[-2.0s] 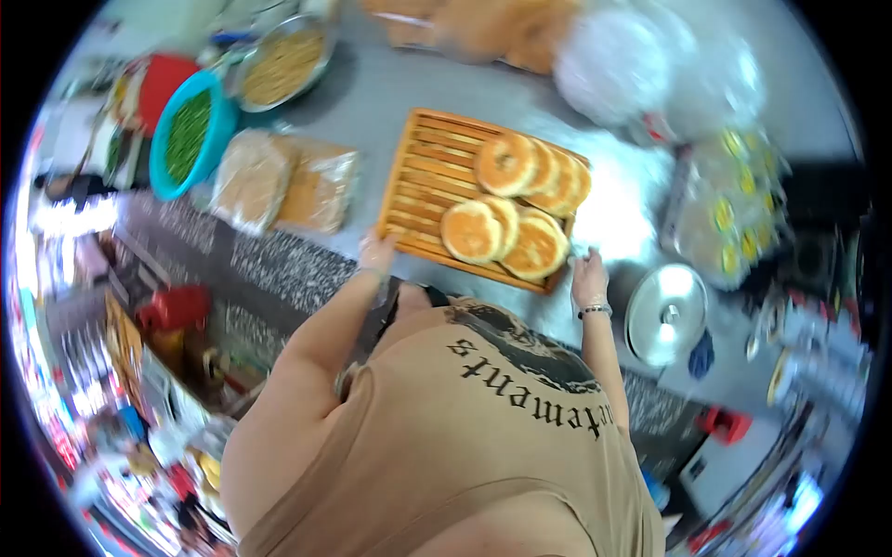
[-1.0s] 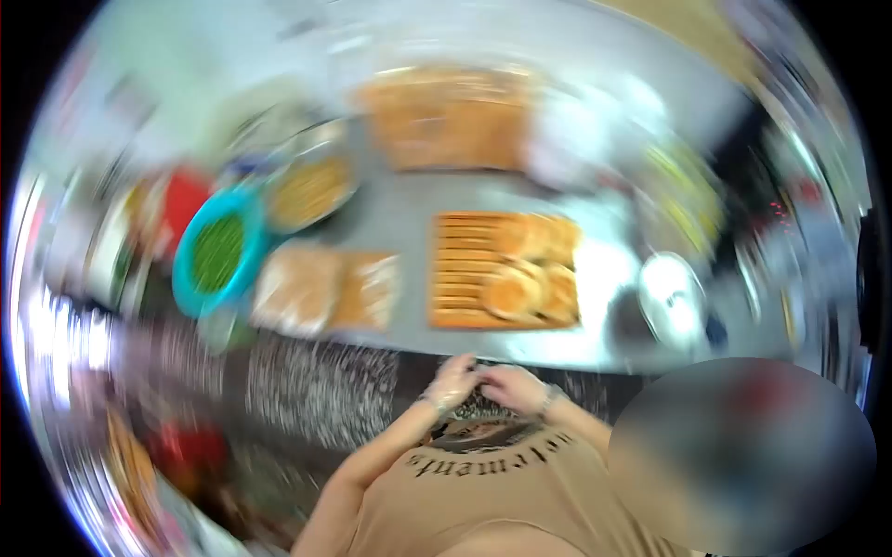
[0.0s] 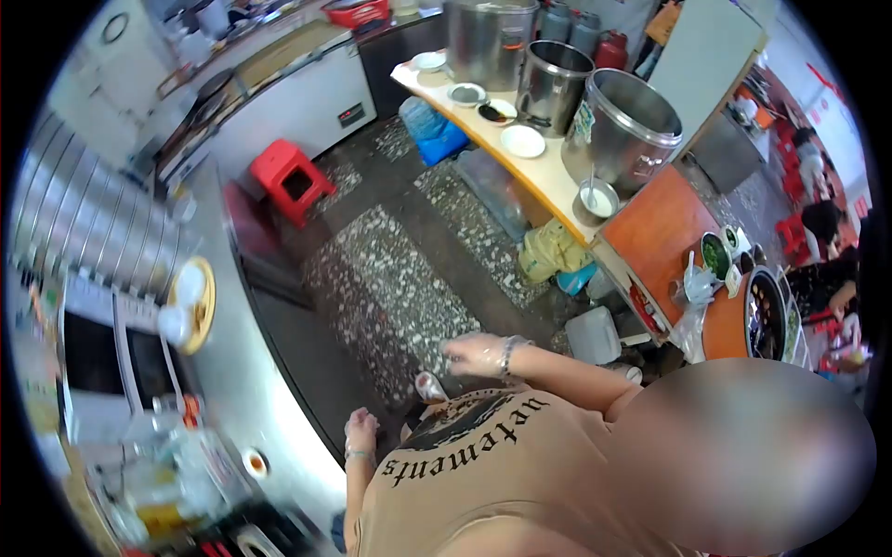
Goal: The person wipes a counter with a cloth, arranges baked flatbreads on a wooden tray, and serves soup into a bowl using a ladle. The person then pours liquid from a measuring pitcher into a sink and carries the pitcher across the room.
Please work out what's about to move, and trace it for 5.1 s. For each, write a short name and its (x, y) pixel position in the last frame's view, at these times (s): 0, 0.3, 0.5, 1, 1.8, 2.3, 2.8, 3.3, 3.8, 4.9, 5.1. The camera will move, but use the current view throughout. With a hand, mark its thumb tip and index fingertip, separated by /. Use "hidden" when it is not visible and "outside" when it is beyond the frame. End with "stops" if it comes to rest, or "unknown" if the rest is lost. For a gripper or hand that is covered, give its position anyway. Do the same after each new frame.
white serving bowl: (429, 61) (429, 61) (429, 61) (429, 61) (425, 61) (456, 49) (567, 99) (563, 100) (571, 115) (571, 118) (567, 136)
left hand: (368, 416)/(366, 408) (366, 215)/(367, 211) (389, 158)/(390, 154) (402, 86)/(400, 86) (410, 53)/(407, 55) (439, 46)/(449, 54) (544, 89)/(553, 105) (541, 88)/(547, 105) (547, 103)/(549, 119) (555, 108)/(558, 118) (552, 126)/(554, 134)
right hand: (453, 370)/(449, 356) (511, 220)/(517, 227) (495, 178)/(500, 182) (455, 116)/(455, 123) (447, 71)/(447, 76) (537, 133)/(548, 145) (578, 165)/(583, 168) (579, 172)/(584, 176) (601, 173)/(601, 179) (591, 209)/(593, 212) (596, 209)/(593, 208)

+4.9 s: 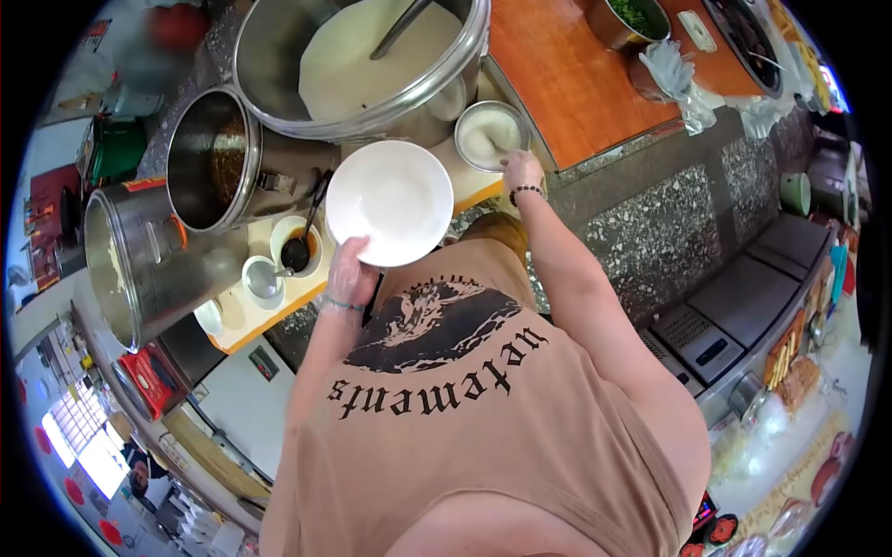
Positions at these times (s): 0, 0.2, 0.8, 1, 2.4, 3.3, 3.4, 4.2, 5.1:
white serving bowl: (389, 203) (401, 202) (427, 185) (440, 177) (421, 189) (352, 150) (325, 125) outside (138, 282)
long steel ladle: (400, 28) (400, 28) (400, 28) (400, 28) (400, 28) (400, 28) (418, 2) (401, 44) (385, 52)
left hand: (364, 238)/(370, 216) (385, 227)/(387, 211) (418, 209)/(423, 191) (430, 203)/(434, 184) (418, 219)/(423, 203) (359, 204)/(372, 161) (339, 177)/(353, 137) (243, 40)/(280, 16) (200, 272)/(212, 233)
right hand: (508, 161)/(508, 155) (511, 154)/(506, 155) (529, 156)/(520, 153) (532, 150)/(524, 144) (521, 157)/(514, 155) outside outside (453, 34)/(444, 34) (426, 42)/(430, 42)

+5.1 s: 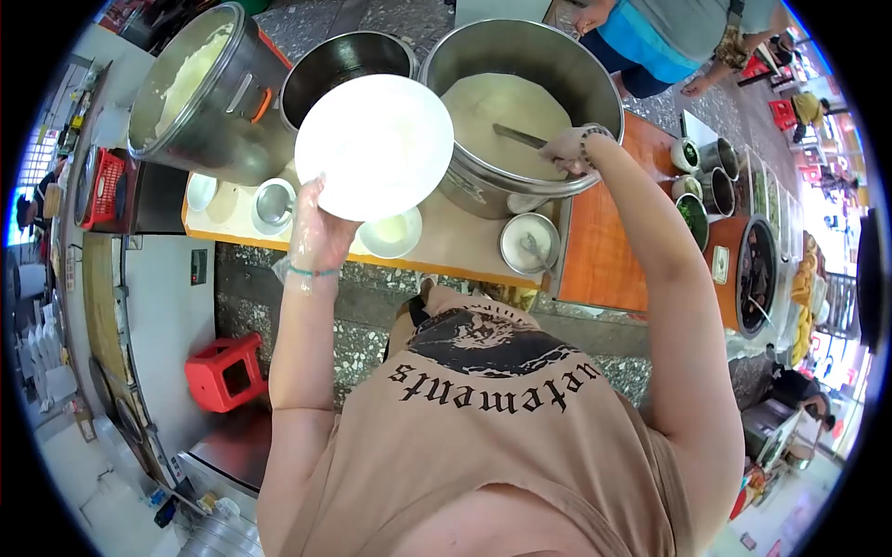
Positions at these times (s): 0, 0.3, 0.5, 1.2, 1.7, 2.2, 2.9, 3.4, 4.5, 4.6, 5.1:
white serving bowl: (374, 148) (381, 173) (391, 160) (431, 116) (490, 88) (498, 91) (504, 99) (508, 99) (509, 93) (509, 91) (507, 67)
long steel ladle: (521, 136) (516, 137) (524, 137) (608, 127) (635, 152) (639, 165) (670, 162) (677, 158) (665, 155) (655, 154) (645, 180)
left hand: (324, 169)/(347, 151) (312, 191)/(339, 168) unknown
right hand: (558, 160)/(558, 161) (560, 159)/(574, 169) (576, 173)/(588, 189) (677, 214)/(670, 229) (709, 270)/(701, 278) (701, 294)/(699, 300) (717, 295)/(707, 285) (722, 297)/(717, 290) (695, 306)/(694, 296) (690, 302)/(688, 295) (688, 276)/(672, 282)

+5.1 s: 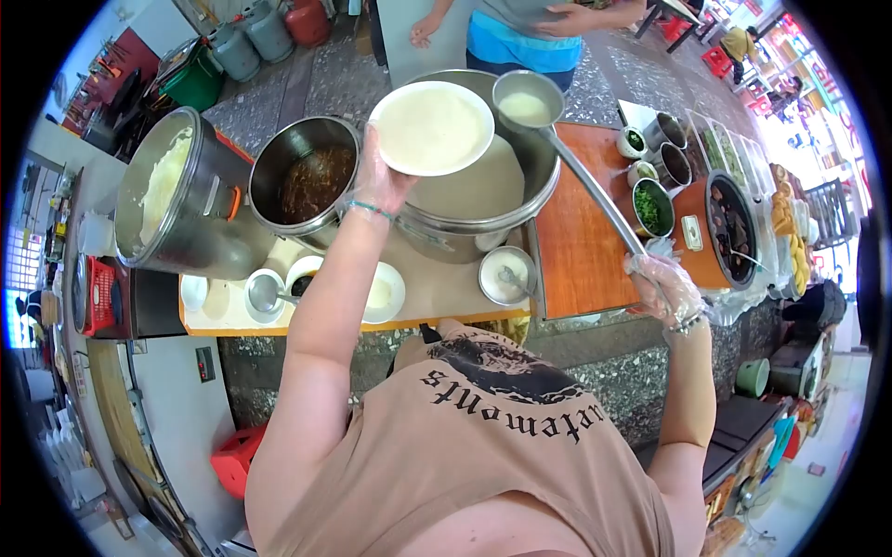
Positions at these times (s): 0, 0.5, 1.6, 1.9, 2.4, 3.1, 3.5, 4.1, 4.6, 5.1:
white serving bowl: (431, 128) (450, 87) (601, 53) hidden hidden hidden hidden hidden hidden hidden
long steel ladle: (587, 184) (554, 193) (545, 189) (528, 180) (514, 202) (425, 312) (439, 276) (426, 277) hidden hidden
left hand: (368, 124)/(404, 116) (387, 72)/(428, 69) (453, 26)/(459, 43) (339, 170)/(341, 155) (364, 375)/(360, 367) (337, 421)/(336, 411) (348, 410)/(348, 400) (243, 425)/(245, 418) (146, 394)/(149, 389) (87, 353)/(90, 350)
right hand: (642, 257)/(631, 268) (602, 245)/(596, 259) (589, 236)/(586, 249) (574, 233)/(581, 224) (589, 268)/(569, 269) (475, 308)/(473, 316) (508, 244)/(499, 249) (475, 292)/(474, 281) (222, 337)/(229, 334) (105, 337)/(109, 336)

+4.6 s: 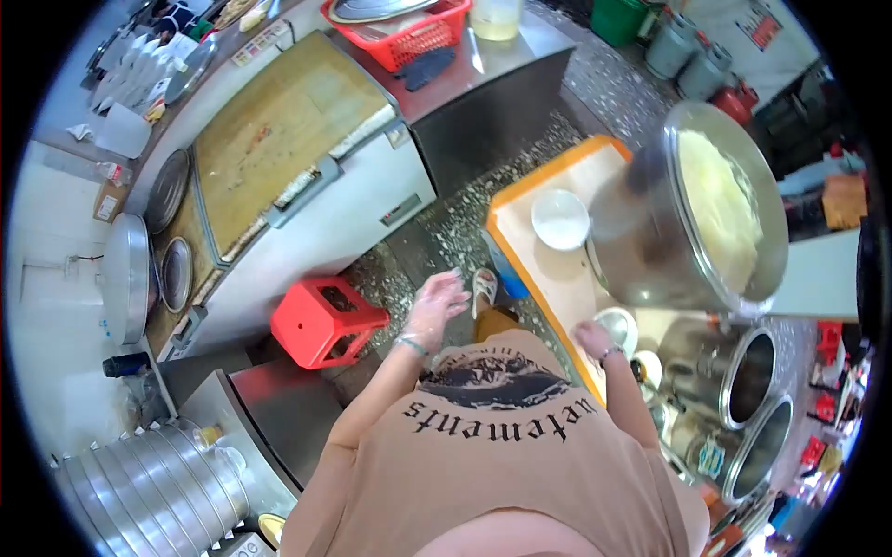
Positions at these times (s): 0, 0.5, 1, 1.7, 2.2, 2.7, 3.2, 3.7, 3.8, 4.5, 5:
round steel pot lid: (383, 7) (383, 7) outside (291, 110) (293, 112) (293, 112) (293, 112) (293, 112) hidden hidden hidden
translucent plastic measuring pitcher: (496, 15) (496, 15) (496, 15) (496, 15) (496, 15) (524, 20) outside outside outside outside outside
left hand: (452, 286)/(453, 277) (361, 62)/(365, 63) (371, 17)/(374, 15) (250, 144)/(253, 143) (331, 31)/(316, 31) outside outside outside outside outside outside
right hand: (573, 334)/(574, 335) (423, 95)/(424, 99) (439, 78)/(439, 82) (460, 29)/(462, 34) outside/(486, 3) outside outside outside outside outside outside

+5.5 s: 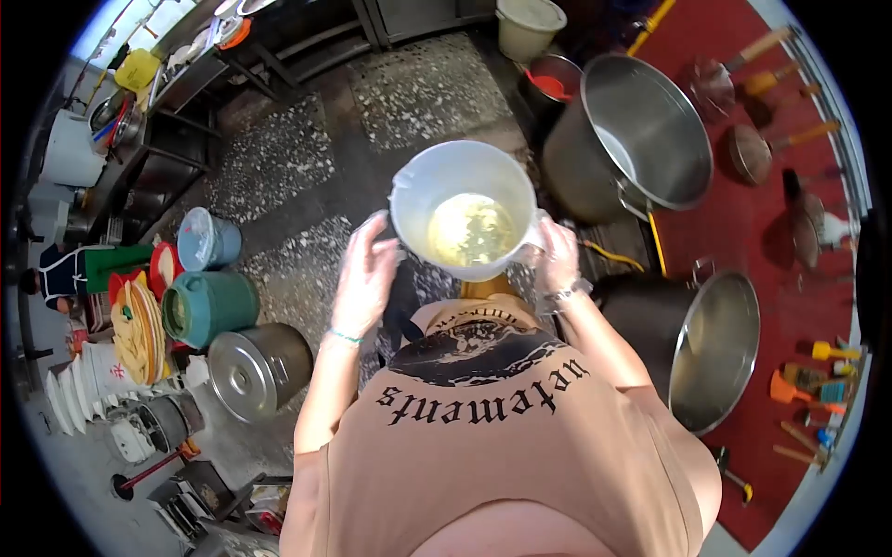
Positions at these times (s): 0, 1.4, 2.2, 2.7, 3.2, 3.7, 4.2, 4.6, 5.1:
translucent plastic measuring pitcher: (464, 212) outside outside outside outside outside outside outside outside
left hand: (395, 253)/(380, 220) outside outside outside outside outside outside outside outside
right hand: (543, 218)/(530, 232) outside outside outside outside outside outside stops

